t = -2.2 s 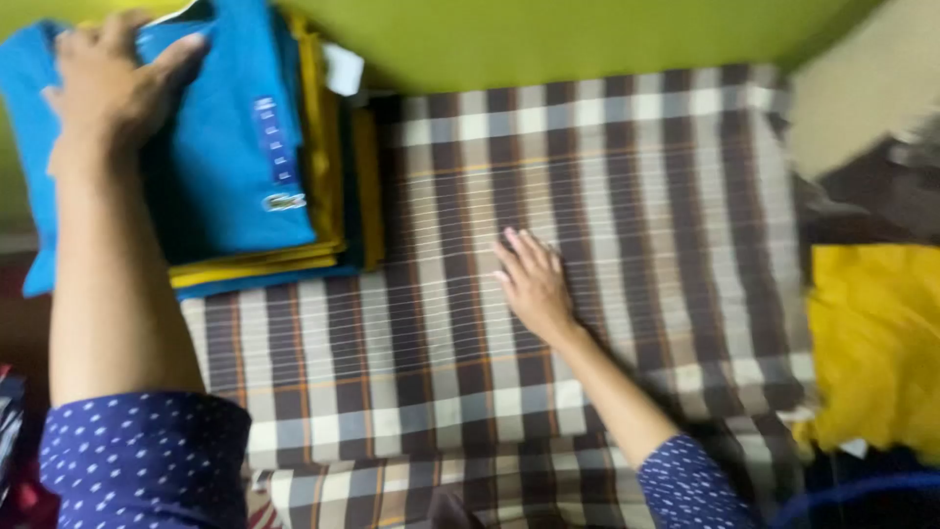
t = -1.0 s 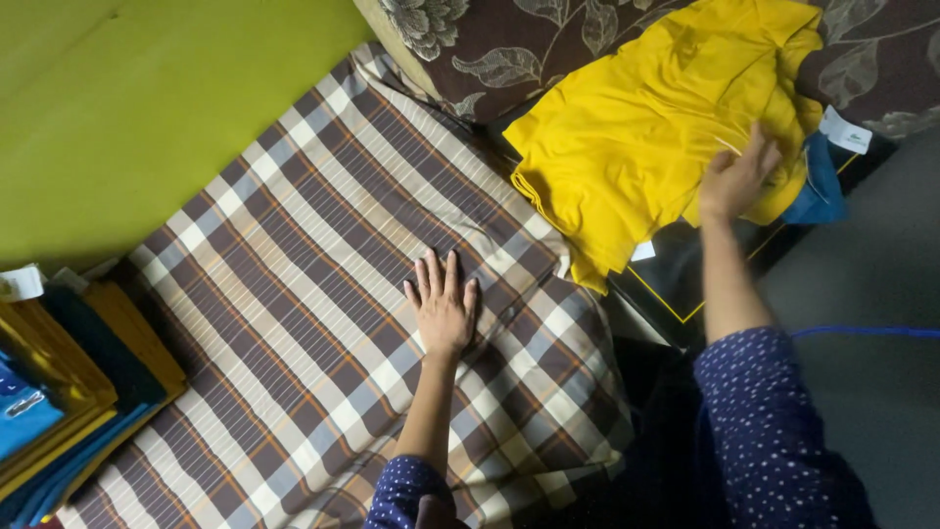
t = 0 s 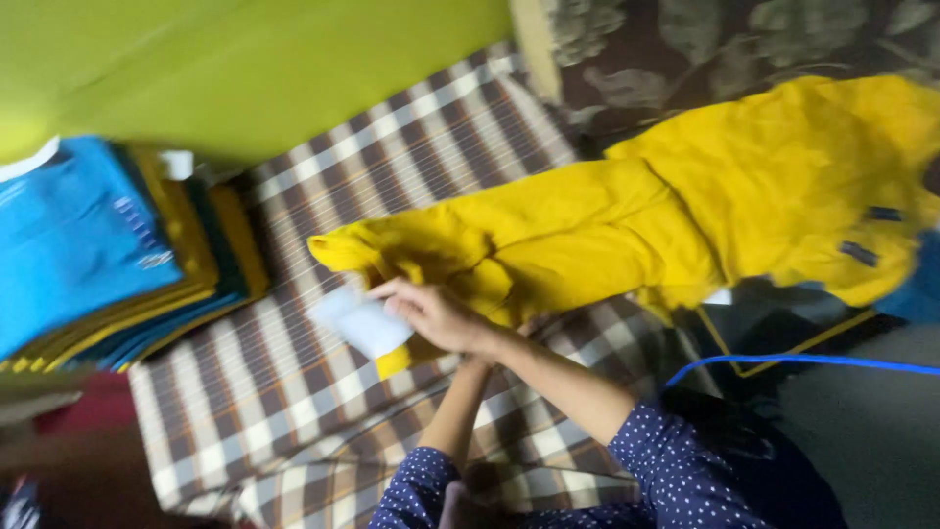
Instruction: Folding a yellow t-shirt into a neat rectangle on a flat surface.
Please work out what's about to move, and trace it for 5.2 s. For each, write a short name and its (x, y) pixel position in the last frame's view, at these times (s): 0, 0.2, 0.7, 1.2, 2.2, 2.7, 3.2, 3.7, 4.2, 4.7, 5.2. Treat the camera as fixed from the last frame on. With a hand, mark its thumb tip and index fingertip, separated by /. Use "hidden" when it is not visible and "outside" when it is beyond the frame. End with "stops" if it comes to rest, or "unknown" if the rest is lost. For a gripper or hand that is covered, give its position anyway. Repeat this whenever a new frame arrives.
yellow t-shirt: (529, 250) (482, 271) (457, 276) (373, 166) (299, 93) (350, 184) (381, 199) (386, 211) (378, 252) (367, 256) (365, 250)
left hand: (529, 329)/(510, 313) (504, 350)/(487, 329) (351, 281)/(328, 283) (246, 186)/(196, 183) (175, 186)/(179, 177) (328, 343)/(324, 329) (321, 276)/(284, 261) (235, 312)/(234, 326) (222, 397)/(226, 418) (432, 326)/(416, 293) (347, 312)/(310, 295)
right hand: (391, 306)/(370, 292) (400, 312)/(387, 286) (610, 207)/(600, 179) (500, 71)/(513, 11) (562, 74)/(552, 67) (564, 207)/(569, 180) (502, 207)/(507, 173) (612, 189)/(636, 203) (650, 236)/(671, 249) (438, 306)/(427, 275) (450, 265)/(451, 231)

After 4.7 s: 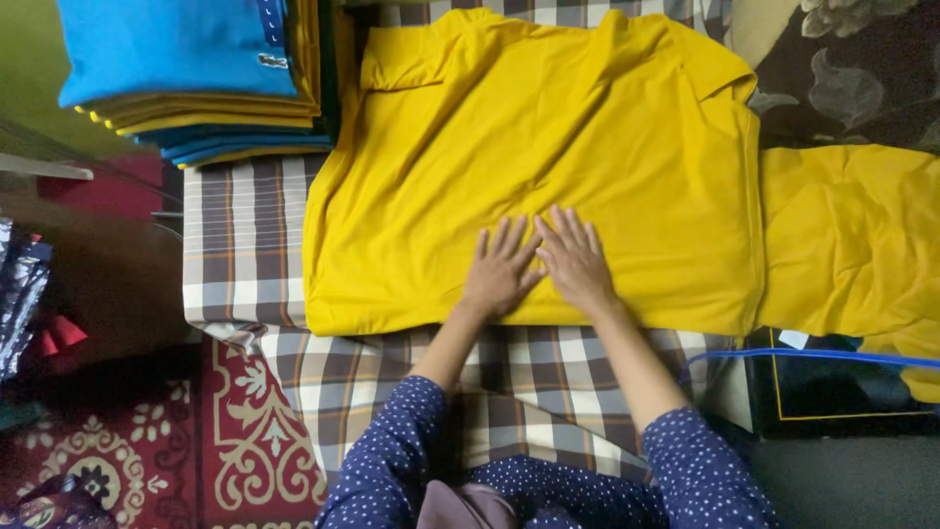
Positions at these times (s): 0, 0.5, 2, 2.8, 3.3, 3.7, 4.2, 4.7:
yellow t-shirt: (540, 176) (537, 173) (546, 152) (540, 141) (532, 146) (525, 156) (533, 144) (541, 148)
left hand: (535, 268)/(527, 229) (451, 221)/(417, 189) (544, 154)/(537, 117) (415, 122)/(388, 96) (412, 136)/(385, 110) (414, 135)/(388, 108) stops
right hand: (546, 250)/(547, 215) (569, 214)/(585, 179) (567, 107)/(568, 80) (528, 50)/(540, 21) (477, 63)/(480, 33) (614, 49)/(639, 26) (580, 42)/(602, 16) (442, 150)/(443, 114)

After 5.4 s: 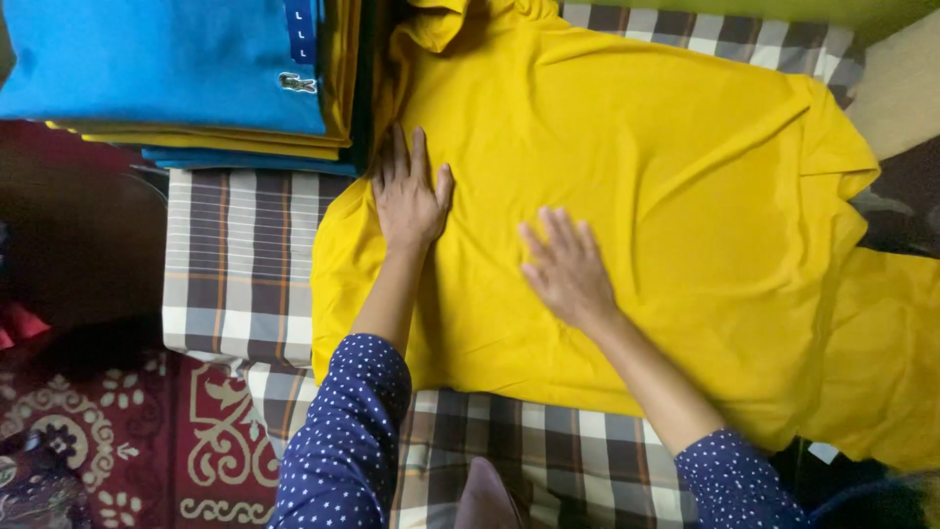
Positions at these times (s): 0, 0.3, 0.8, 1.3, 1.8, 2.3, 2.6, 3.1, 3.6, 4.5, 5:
yellow t-shirt: (595, 223) (584, 222) (583, 221) (586, 220) (592, 224) (584, 237) (569, 242) (592, 243) (607, 229) (602, 250) (588, 237)
left hand: (448, 166)/(419, 128) (445, 168)/(417, 131) (439, 167)/(414, 134) (443, 163)/(419, 131) (463, 174)/(436, 140) (456, 275)/(424, 233) (353, 245)/(302, 237) (356, 246)/(331, 234) (574, 226)/(563, 178) (416, 357)/(394, 310) (327, 343)/(352, 297)
right hand: (540, 254)/(541, 214) (603, 147)/(626, 107) (583, 94)/(601, 53) (527, 213)/(533, 173) (699, 245)/(734, 216) (695, 252)/(731, 225) (511, 302)/(521, 264) (737, 305)/(777, 283) (618, 201)/(639, 158) (431, 356)/(429, 317) (673, 408)/(727, 365)

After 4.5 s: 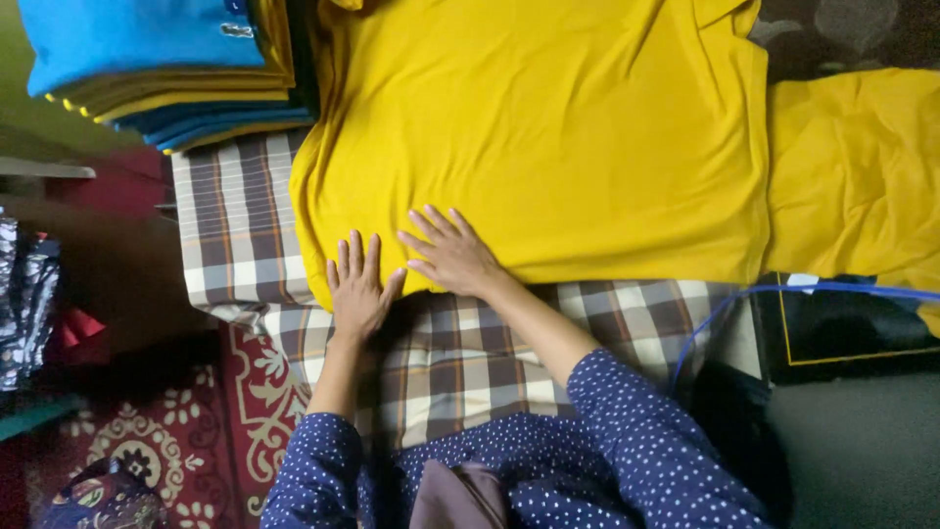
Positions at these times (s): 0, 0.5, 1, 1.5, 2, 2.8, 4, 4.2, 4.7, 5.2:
yellow t-shirt: (536, 132) (523, 127) (522, 112) (535, 55) (531, 82) (520, 153) (506, 162) (506, 169) (490, 166) (479, 155)
left hand: (400, 271)/(372, 235) (328, 295)/(341, 247) (313, 262)/(328, 243) (290, 117)/(288, 147) (300, 153)/(291, 175) (414, 245)/(409, 253) (330, 260)/(295, 236) (312, 257)/(306, 241) (310, 210)/(283, 203) (263, 158)/(244, 161)
right hand: (411, 265)/(402, 232) (649, 270)/(682, 209) (731, 247)/(723, 234) (769, 99)/(800, 106) (747, 131)/(766, 141) (679, 185)/(700, 160) (454, 243)/(446, 201) (409, 266)/(380, 253) (383, 255)/(376, 223) (387, 250)/(377, 220)

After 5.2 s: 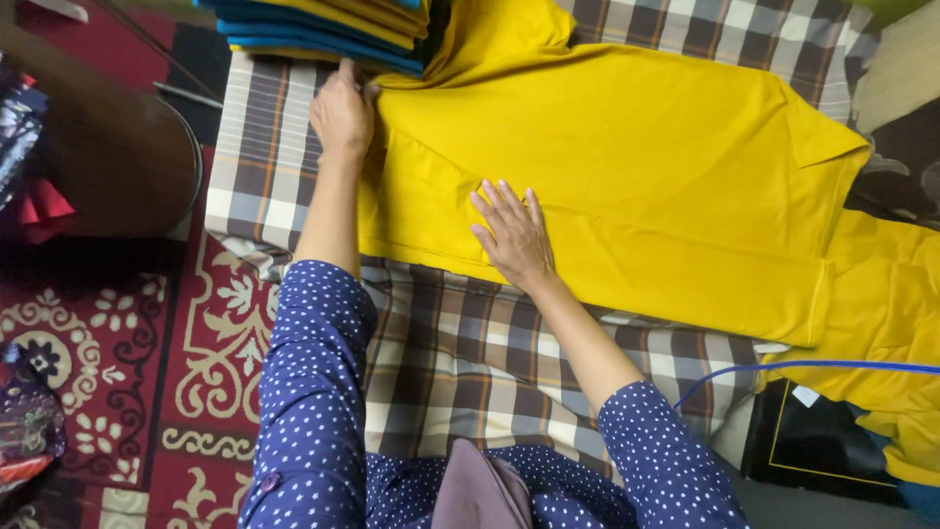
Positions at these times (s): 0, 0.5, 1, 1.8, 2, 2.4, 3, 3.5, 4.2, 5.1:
yellow t-shirt: (602, 173) (592, 192) (609, 188) (606, 190) (615, 190) (628, 188) (642, 177) (635, 163) (617, 187) (628, 214)
left hand: (376, 84)/(356, 79) (445, 184)/(421, 145) (448, 181)/(423, 143) (429, 172)/(390, 139) (511, 218)/(480, 175) (608, 271)/(595, 221) (653, 201)/(645, 154) (645, 74)/(645, 33) (579, 77)/(591, 67) (652, 212)/(648, 170)
right hand: (474, 229)/(472, 195) (474, 229)/(469, 193) (528, 253)/(526, 215) (607, 242)/(622, 206) (587, 246)/(598, 208) (731, 288)/(764, 257) (765, 244)/(796, 215) (786, 123)/(819, 92) (829, 123)/(833, 117) (694, 189)/(706, 161)

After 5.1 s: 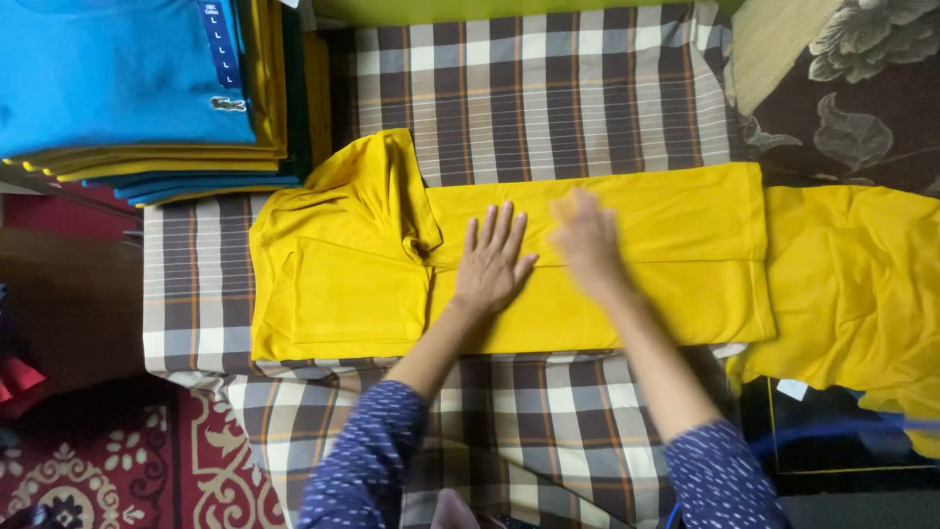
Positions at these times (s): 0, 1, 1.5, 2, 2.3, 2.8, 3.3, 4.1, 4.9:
yellow t-shirt: (514, 264) (493, 262) (498, 253) (517, 256) (508, 263) (503, 267) (510, 263) (518, 266) (523, 272)
left hand: (534, 257)/(522, 217) (289, 182)/(302, 196) (250, 281)/(233, 281) (269, 301)/(259, 326) (251, 270)/(242, 273) (271, 210)/(254, 200) (474, 217)/(444, 188) (568, 221)/(549, 181) (478, 228)/(462, 192)
right hand: (566, 226)/(570, 195) (372, 300)/(368, 272) (735, 269)/(769, 259) (783, 255)/(794, 278) (708, 224)/(720, 218) (412, 233)/(406, 202) (491, 225)/(485, 188) (584, 224)/(586, 186) (505, 232)/(509, 195)

